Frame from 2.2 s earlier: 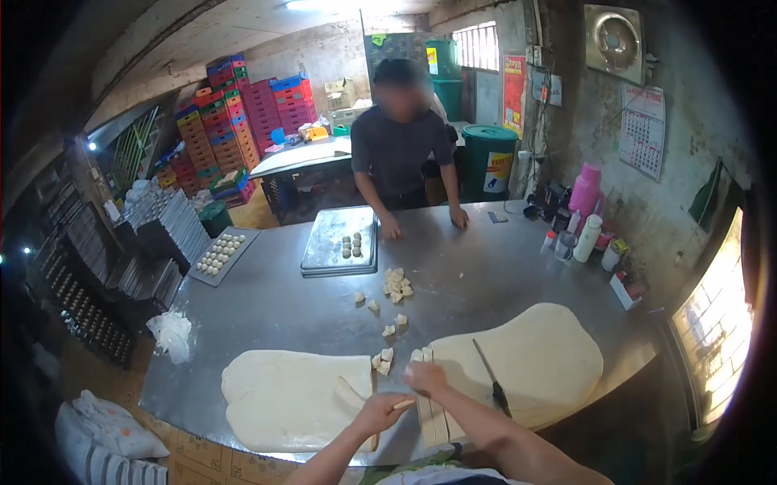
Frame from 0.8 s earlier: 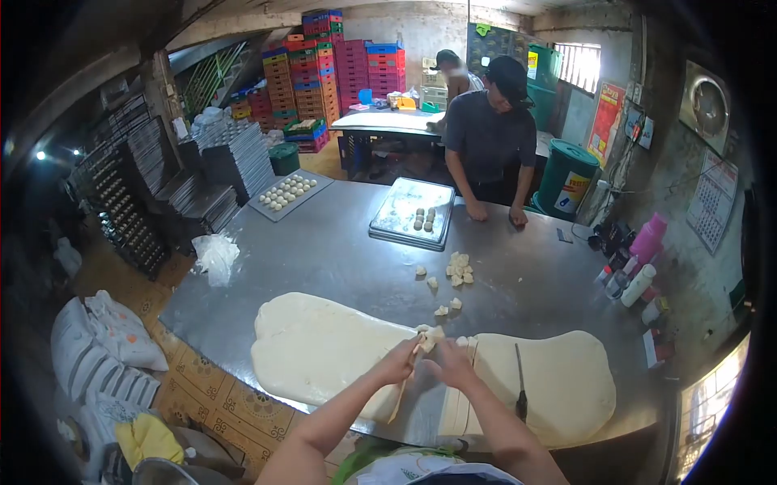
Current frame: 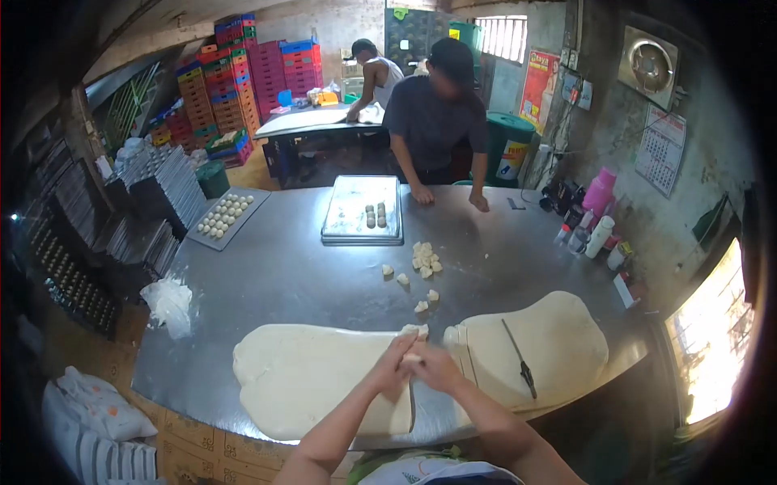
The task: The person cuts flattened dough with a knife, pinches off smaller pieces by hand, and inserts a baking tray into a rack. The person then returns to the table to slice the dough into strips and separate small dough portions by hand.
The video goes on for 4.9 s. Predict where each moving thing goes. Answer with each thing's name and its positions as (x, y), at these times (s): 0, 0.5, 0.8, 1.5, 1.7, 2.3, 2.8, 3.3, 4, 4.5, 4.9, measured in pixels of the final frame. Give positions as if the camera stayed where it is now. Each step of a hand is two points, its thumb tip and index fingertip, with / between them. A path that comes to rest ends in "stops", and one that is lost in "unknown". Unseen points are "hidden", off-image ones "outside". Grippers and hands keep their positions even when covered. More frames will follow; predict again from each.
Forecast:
dough strip: (410, 359) (416, 359) (426, 357) (428, 359) (423, 359) (442, 381) (423, 378) (435, 366) (441, 371) hidden hidden
bunch of small dough pieces: (415, 331) (415, 331) (415, 331) (415, 331) (415, 331) (415, 331) (415, 331) (415, 331) (415, 331) (415, 331) (425, 274)
left hand: (413, 360)/(419, 343) (422, 370)/(424, 343) (422, 362)/(425, 345) (426, 374)/(430, 354) (427, 372)/(431, 353) (432, 392)/(443, 374) (421, 384)/(427, 376) (434, 370)/(442, 360) (433, 375)/(441, 363) (400, 364)/(390, 343) (422, 280)/(414, 268)
right hand: (407, 371)/(408, 355) (422, 365)/(427, 355) (421, 365)/(423, 356) (422, 357)/(428, 347) (437, 357)/(441, 347) (431, 363)/(437, 353) (423, 362)/(431, 356) (439, 374)/(441, 363) (444, 375)/(446, 365) (429, 390)/(443, 362) (426, 291)/(438, 265)

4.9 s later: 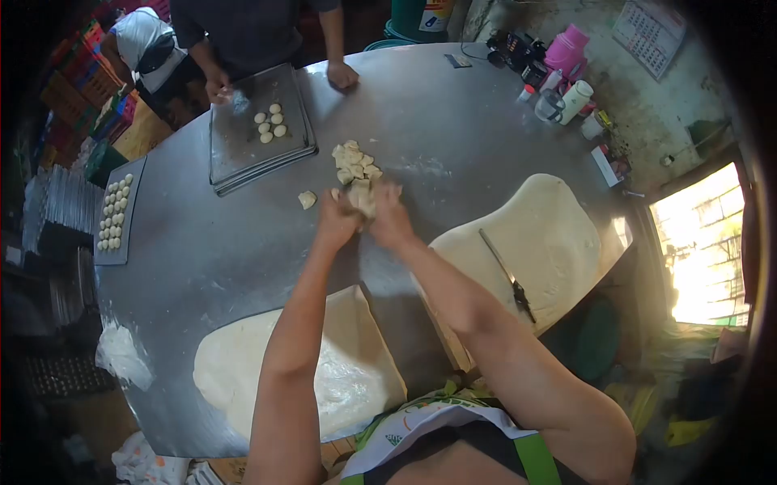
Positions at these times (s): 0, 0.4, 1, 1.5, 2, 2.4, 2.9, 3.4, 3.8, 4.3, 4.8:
dough strip: (442, 333) (446, 322) (496, 414) (478, 431) (444, 440) (493, 424) (462, 394) (444, 379) (448, 365) (453, 381) (421, 394)
bunch of small dough pieces: (362, 198) (379, 164) hidden hidden hidden hidden hidden hidden hidden hidden hidden
left hand: (360, 210)/(344, 195) (405, 356)/(413, 334) (476, 363)/(468, 347) (452, 384)/(451, 360) (437, 394)/(421, 367) (458, 375)/(453, 354) (428, 365)/(432, 342) (442, 370)/(445, 357) (423, 349)/(423, 334) (431, 358)/(439, 340) (418, 355)/(419, 338)
right hand: (370, 220)/(377, 179) (387, 283)/(392, 276) (521, 436)/(523, 432) (533, 388)/(555, 385) (450, 426)/(447, 418) (472, 412)/(473, 399) (444, 371)/(439, 348) (432, 333)/(437, 321) (434, 363)/(434, 345) (440, 383)/(432, 366) (418, 367)/(415, 345)

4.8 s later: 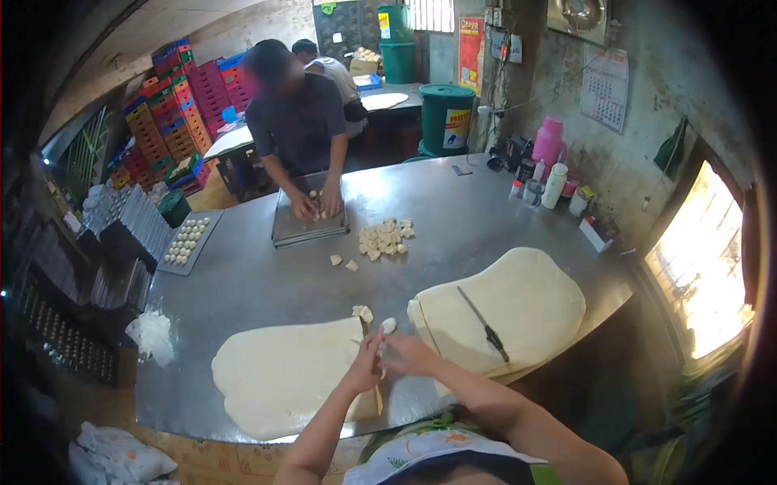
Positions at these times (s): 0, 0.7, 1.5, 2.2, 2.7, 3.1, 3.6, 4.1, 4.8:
dough strip: (378, 370) (387, 352) (382, 351) (393, 350) (386, 343) (374, 345) (387, 357) (423, 368) (397, 353)
left hand: (385, 351)/(385, 334) (390, 339)/(390, 328) (384, 361)/(389, 343) (391, 363)/(394, 345) (389, 347)/(394, 331) (375, 345)/(380, 331) (389, 363)/(392, 355) (423, 369)/(420, 359) (395, 362)/(393, 358)
right hand: (383, 358)/(385, 344) (388, 363)/(387, 353) (376, 347)/(383, 333) (389, 341)/(397, 324) (387, 355)/(389, 339) (388, 355)/(391, 338) (388, 338)/(396, 334) (408, 340)/(416, 334) (387, 332)/(398, 328)

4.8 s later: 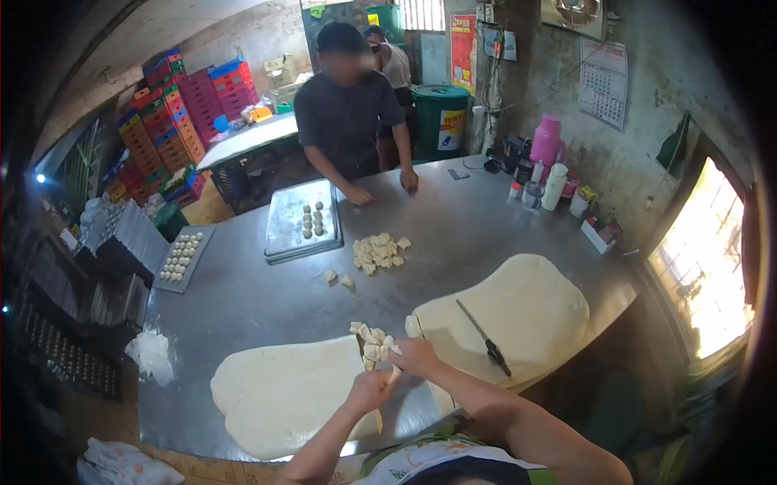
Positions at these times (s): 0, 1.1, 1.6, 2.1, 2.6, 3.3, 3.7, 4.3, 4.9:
dough strip: (395, 373) (401, 373) (377, 346) hidden hidden hidden hidden hidden hidden
dough strip: (415, 331) (415, 331) (415, 331) (415, 331) (415, 331) (419, 383) (476, 353) (360, 379) (416, 393)
bunch of small dough pieces: (371, 342) (371, 342) (371, 342) (371, 342) (396, 246) (401, 235) (401, 235) (401, 235) hidden
left hand: (393, 383)/(390, 379) (392, 377)/(398, 369) (369, 355)/(378, 347) (352, 347)/(345, 327) (376, 263)/(371, 249) (423, 399)/(412, 386) (438, 396)/(431, 384) (378, 377)/(374, 359) (417, 397)/(417, 383)
right hand: (384, 353)/(395, 348) (396, 358)/(403, 349) (369, 349)/(375, 339) (389, 376)/(397, 345) (385, 267)/(404, 244) (420, 383)/(420, 371) (497, 324)/(506, 314) (358, 379)/(350, 366) (412, 373)/(416, 364)

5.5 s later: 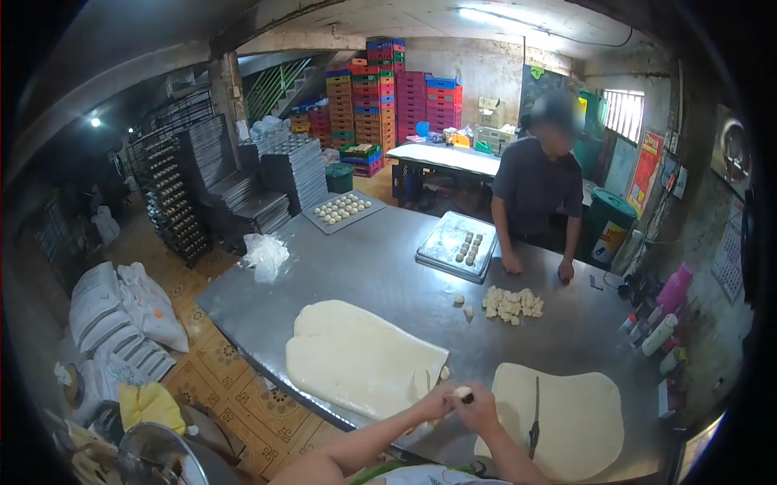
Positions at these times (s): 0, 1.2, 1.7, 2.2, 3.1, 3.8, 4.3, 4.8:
dough strip: (459, 395) (453, 404) (443, 410) (439, 389) (465, 412) (447, 390) (469, 399) (468, 392)
left hand: (460, 399)/(472, 378) (454, 415)/(464, 403) (443, 417)/(460, 410) (442, 399)/(454, 388) (463, 400)/(477, 390) (452, 390)/(465, 379) (460, 408)/(474, 396) (459, 398)/(468, 391)
right hand: (456, 395)/(463, 383) (465, 398)/(472, 390) (461, 395)/(469, 392) (443, 385)/(450, 378) (467, 401)/(480, 388) (453, 389)/(463, 384) (479, 391)/(487, 394) (472, 378)/(478, 380)

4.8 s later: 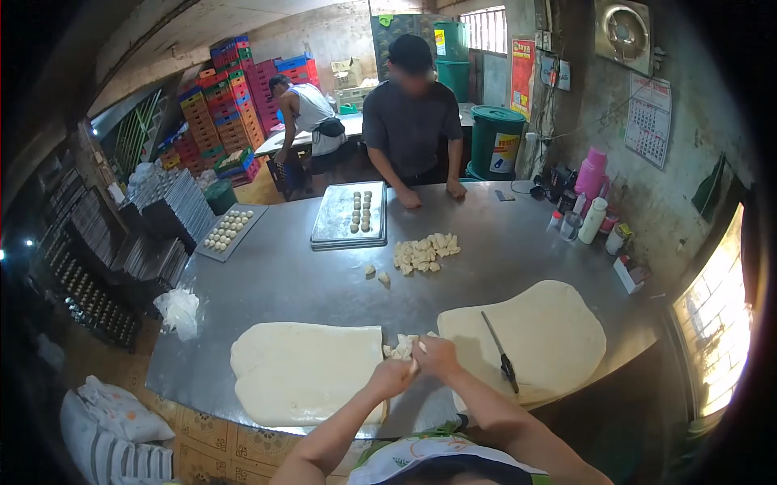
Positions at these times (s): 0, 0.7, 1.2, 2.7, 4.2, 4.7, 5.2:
black-handled knife: (500, 352) (500, 352) (500, 352) (500, 352) hidden (500, 345) (498, 374)
dough strip: (412, 366) (390, 355) (414, 382) (409, 361) hidden hidden hidden
bunch of small dough pieces: (401, 347) (401, 347) (401, 347) (401, 347) (482, 230) (487, 242) (487, 242)
left hand: (410, 370)/(416, 359) (395, 368)/(402, 358) (411, 379)/(414, 373) (418, 367)/(424, 355) (433, 302)/(435, 280) (424, 376)/(419, 369) (416, 390)/(411, 382)
right hand: (412, 347)/(420, 346) (405, 352)/(415, 342) (414, 363)/(421, 351) (423, 364)/(429, 351) (458, 257)/(474, 237) (502, 365)/(507, 356) (502, 396)/(502, 393)

